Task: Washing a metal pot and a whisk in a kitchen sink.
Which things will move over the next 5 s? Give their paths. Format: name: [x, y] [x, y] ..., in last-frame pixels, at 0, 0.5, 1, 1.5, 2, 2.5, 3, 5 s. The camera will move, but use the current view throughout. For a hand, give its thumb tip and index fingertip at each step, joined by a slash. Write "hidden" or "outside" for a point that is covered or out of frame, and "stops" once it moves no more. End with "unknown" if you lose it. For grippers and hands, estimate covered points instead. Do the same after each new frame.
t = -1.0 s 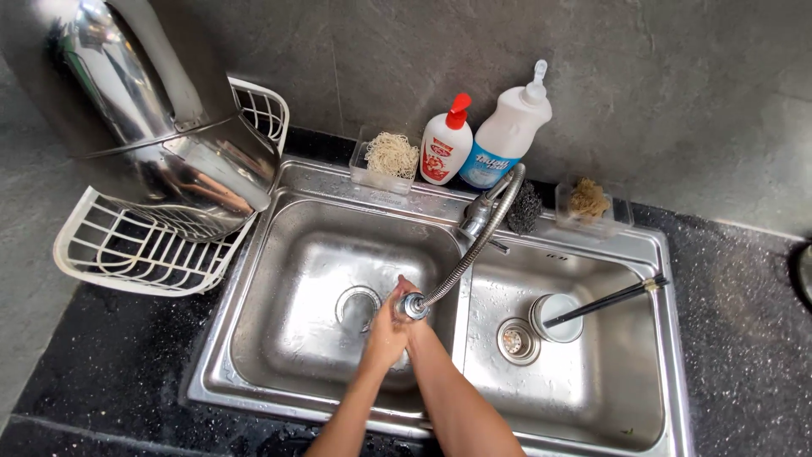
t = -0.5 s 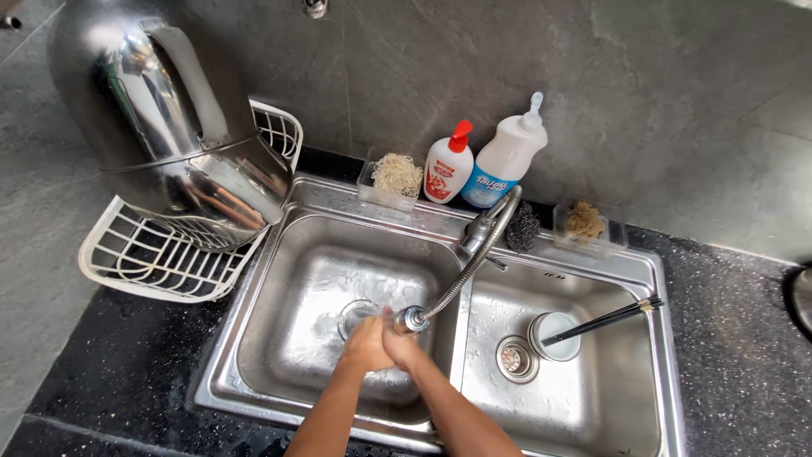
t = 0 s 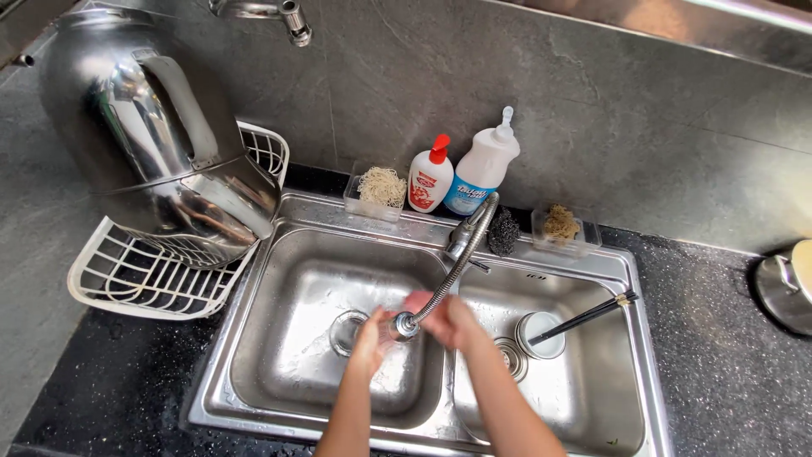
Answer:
chrome faucet lever: [478, 265] [478, 265] [478, 265] [478, 265] [478, 265] [466, 246] [486, 238] hidden
left hand: [379, 308]/[393, 315] [392, 299]/[395, 321] [378, 318]/[373, 301] [372, 356]/[383, 325] [355, 331]/[366, 317] [392, 324]/[375, 304] [362, 280]/[353, 257] unknown
right hand: [440, 293]/[416, 294] [499, 251]/[486, 258] [476, 245]/[462, 261] [371, 294]/[339, 332] [363, 318]/[350, 327] [475, 235]/[460, 244] [500, 218]/[491, 243] [622, 419]/[639, 391]

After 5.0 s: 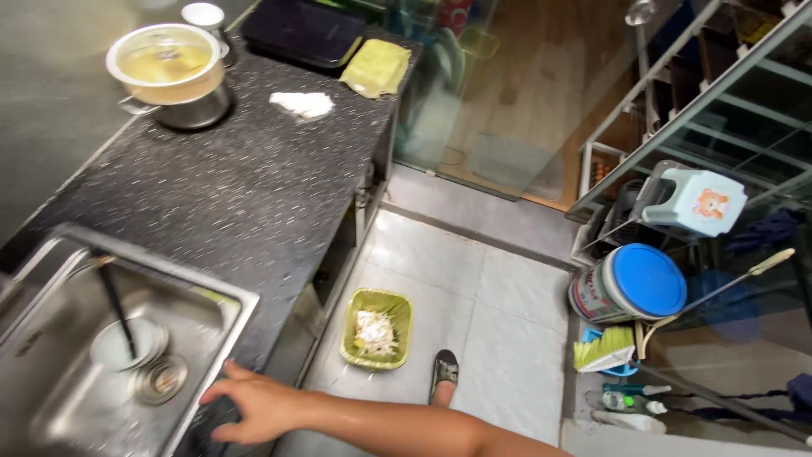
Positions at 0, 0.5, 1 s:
right hand: [222, 436]/[207, 398] [477, 185]/[476, 180] [592, 45]/[599, 35]

